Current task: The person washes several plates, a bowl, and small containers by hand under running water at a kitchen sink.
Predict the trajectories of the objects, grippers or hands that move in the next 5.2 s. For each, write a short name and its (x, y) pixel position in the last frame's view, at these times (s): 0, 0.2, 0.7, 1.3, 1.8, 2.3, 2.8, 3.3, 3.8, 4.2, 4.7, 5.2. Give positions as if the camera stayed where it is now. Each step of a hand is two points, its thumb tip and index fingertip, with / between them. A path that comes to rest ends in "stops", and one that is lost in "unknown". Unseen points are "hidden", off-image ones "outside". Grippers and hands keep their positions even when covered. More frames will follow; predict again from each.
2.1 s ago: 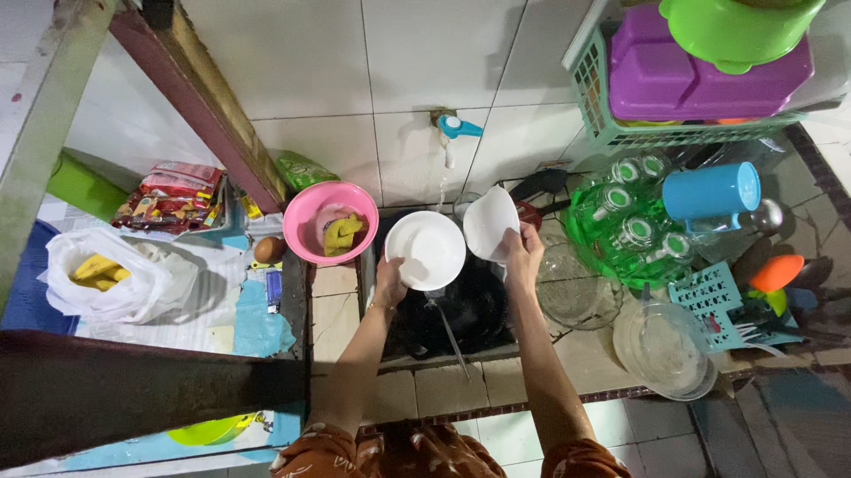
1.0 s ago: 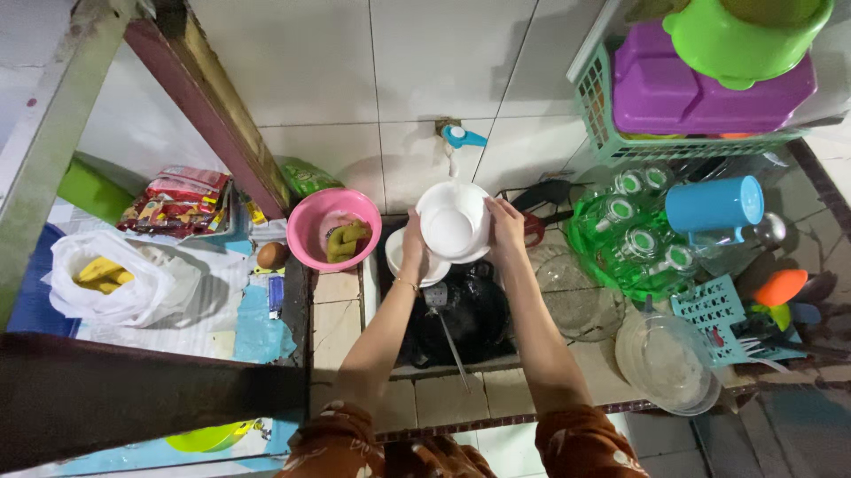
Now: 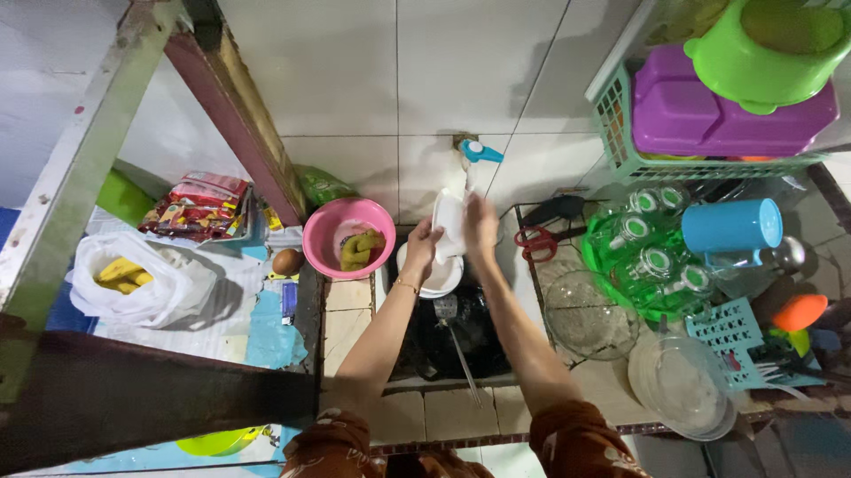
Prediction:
cream-white bowl: (449, 223) (445, 224) (462, 230) (477, 243) (463, 226) (450, 236) (456, 233) (476, 237) (465, 246) (461, 232) (441, 234) (457, 260)
left hand: (441, 229)/(442, 217) (441, 245)/(443, 229) (435, 247)/(439, 235) (483, 220)/(473, 216) (430, 223)/(439, 223) (416, 229)/(429, 231) (420, 231)/(433, 232) (460, 222)/(457, 218) (450, 208)/(457, 218) (462, 230)/(452, 207) (423, 248)/(413, 233) (460, 234)/(448, 226)
right hand: (467, 205)/(471, 190) (439, 217)/(443, 196) (489, 215)/(476, 216) (490, 204)/(488, 216) (439, 241)/(437, 218) (450, 213)/(447, 202) (461, 233)/(466, 214) (488, 249)/(492, 234) (470, 257)/(471, 251) (456, 258)/(455, 239) (454, 264)/(479, 230) (490, 270)/(491, 230)

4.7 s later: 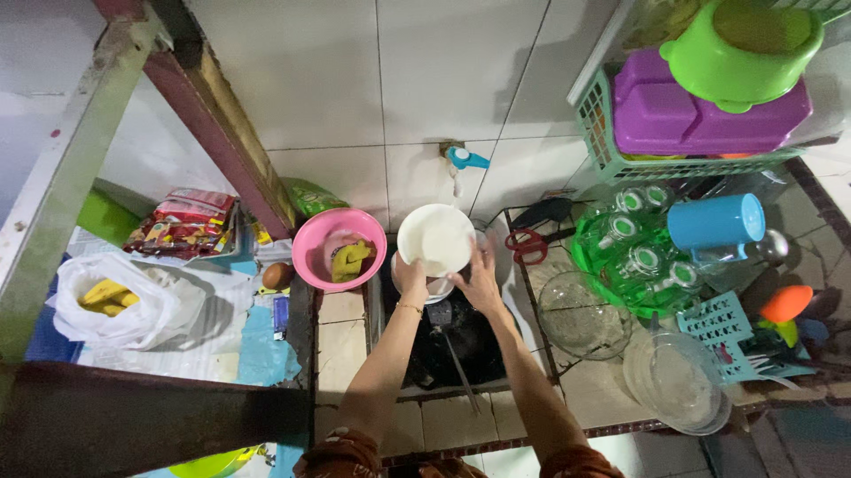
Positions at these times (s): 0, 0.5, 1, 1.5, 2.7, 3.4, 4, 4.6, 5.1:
cream-white bowl: (436, 240) (453, 266) (453, 258) (463, 253) (579, 326) (568, 330) stops
white bowl: (424, 278) (424, 278) (424, 278) (437, 274) (456, 254) (424, 262) (415, 248) (438, 255) (433, 264)
left hand: (418, 255)/(407, 240) (455, 241)/(442, 233) (435, 235)/(430, 239) (435, 269)/(434, 260) (439, 218)/(431, 221) (408, 231)/(416, 232) (397, 246)/(412, 234) (409, 233)/(429, 236) (444, 235)/(445, 232)
right hand: (449, 271)/(473, 236) (485, 276)/(485, 236) (470, 271)/(460, 271) (489, 264)/(493, 233) (606, 330)/(626, 324) (415, 245)/(414, 231) (400, 261)/(401, 244) (457, 266)/(457, 255) (439, 277)/(440, 273)

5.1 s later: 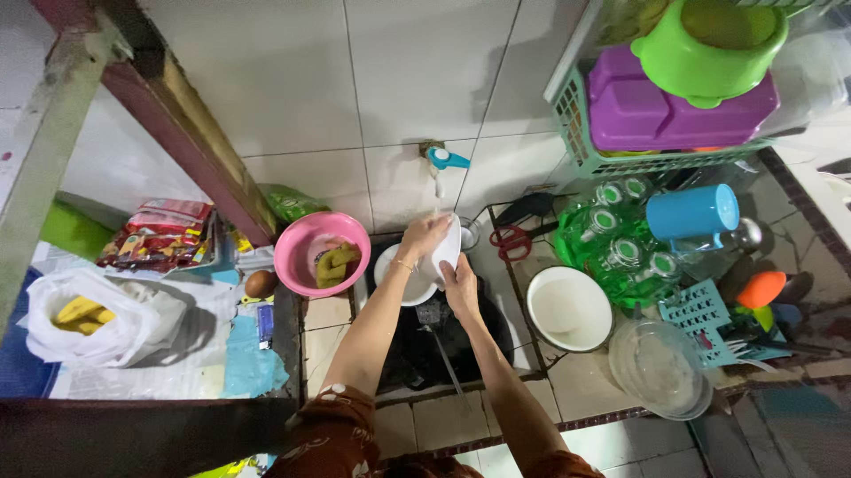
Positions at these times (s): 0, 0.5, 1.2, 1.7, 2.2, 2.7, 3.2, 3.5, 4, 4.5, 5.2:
white bowl: (441, 248) (436, 238) (447, 250) (450, 260) (449, 255) (487, 252) (565, 293) (573, 313) stops
white bowl with small print: (403, 275) (403, 275) (403, 275) (403, 275) (403, 275) (406, 259) (400, 270) (419, 269) (449, 222) (437, 245) (432, 238)
left hand: (448, 221)/(448, 219) (419, 230)/(413, 215) (434, 248)/(436, 255) (464, 232)/(459, 226) (426, 235)/(421, 230) (413, 293)/(420, 282) (412, 289)/(413, 290) (431, 247)/(422, 245) (431, 201)/(426, 208) (402, 229)/(413, 227) (403, 242)/(413, 233)
right hand: (443, 263)/(444, 259) (430, 277)/(424, 251) (471, 271)/(479, 235) (471, 260)/(479, 245) (457, 271)/(456, 260) (509, 278)/(504, 244) (585, 314)/(633, 292) (596, 316)/(635, 314) (482, 263)/(484, 246) (434, 213)/(431, 212) (450, 240)/(462, 231)

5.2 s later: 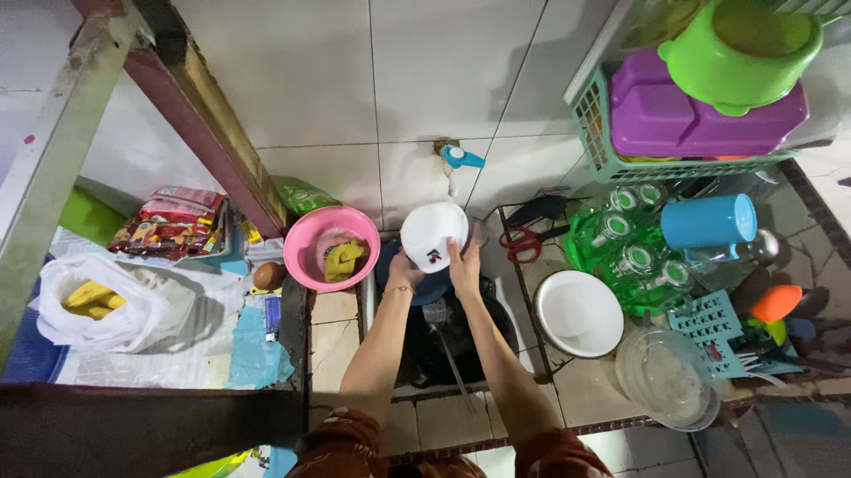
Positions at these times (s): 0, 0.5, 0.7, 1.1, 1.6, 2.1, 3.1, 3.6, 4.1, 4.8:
white bowl with small print: (435, 236) (446, 248) (441, 248) (434, 246) (442, 263) (453, 254) (435, 236) (448, 239) (484, 278) (574, 322)
blue plate: (414, 275) (414, 275) (414, 275) (414, 275) (414, 275) (414, 275) (414, 275) (414, 275) (402, 260) (402, 264)
left hand: (404, 239)/(413, 230) (427, 205)/(442, 217) (451, 216)/(448, 227) (422, 233)/(411, 221) (414, 260)/(418, 254) (443, 232)/(434, 227) (415, 218)/(410, 207) (411, 217)/(413, 218) (383, 274)/(390, 282) (384, 271)/(381, 274)
right hand: (452, 237)/(463, 228) (445, 259)/(448, 255) (442, 265)/(447, 257) (429, 277)/(425, 259) (456, 261)/(498, 253) (471, 272)/(484, 244) (417, 268)/(411, 249) (455, 266)/(454, 252) (494, 301)/(494, 277) (556, 334)/(560, 306)

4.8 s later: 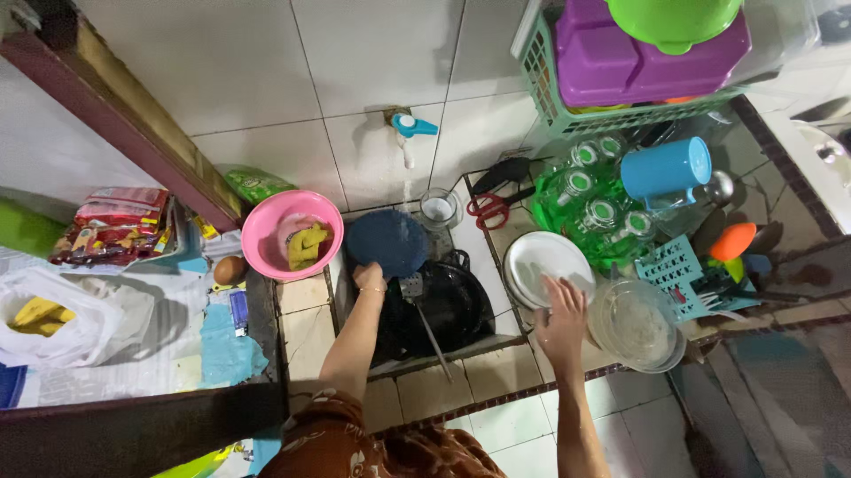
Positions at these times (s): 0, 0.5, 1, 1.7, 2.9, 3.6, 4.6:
blue plate: (386, 243) (396, 238) (426, 241) (426, 236) (410, 227) (418, 235) (389, 265)
left hand: (373, 254)/(370, 258) (388, 250)/(372, 232) (398, 243)/(398, 243) (392, 219)/(385, 224) (398, 250)/(390, 233) (374, 230)/(394, 235) (400, 279)/(395, 263)
right hand: (546, 305)/(549, 276) (509, 299)/(506, 282) (454, 261)/(482, 243) (446, 264)/(446, 254) (440, 232)/(420, 221) (459, 248)/(452, 230) (398, 198)/(403, 198)

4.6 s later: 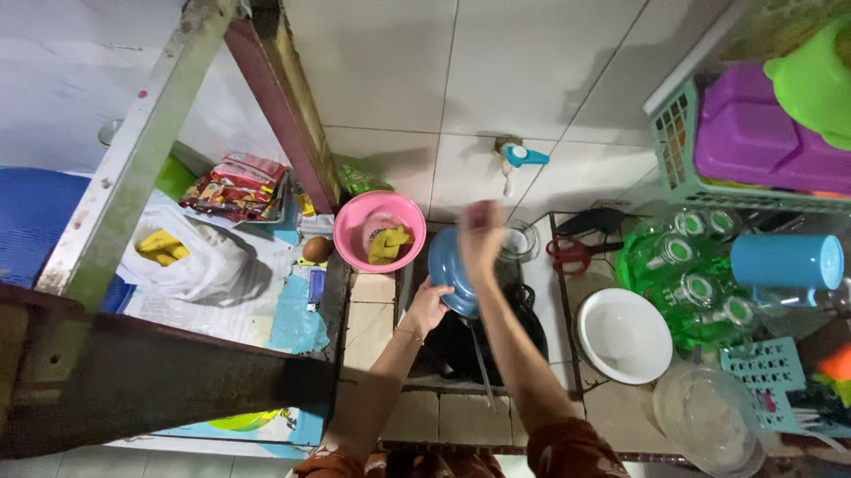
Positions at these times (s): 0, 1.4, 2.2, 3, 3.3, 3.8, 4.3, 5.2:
blue plate: (455, 271) (452, 264) (469, 235) (462, 252) (482, 259) (468, 272) (467, 278) (483, 278)
yellow sponge: (388, 243) (472, 273) (535, 229) (530, 241) (538, 253) (507, 256) (486, 254) hidden
left hand: (452, 287)/(449, 270) (454, 276)/(461, 267) (497, 304)/(519, 303) (494, 306)/(539, 321) (453, 300)/(466, 298) (472, 275)/(476, 267) (469, 285)/(475, 272) (475, 308)/(483, 283)
right hand: (469, 208)/(474, 208) (459, 264)/(467, 248) (520, 213)/(533, 212) (516, 227)/(523, 228) (526, 235)/(521, 238) (488, 239)/(491, 238) (477, 247)/(472, 236) (490, 229)/(486, 227)

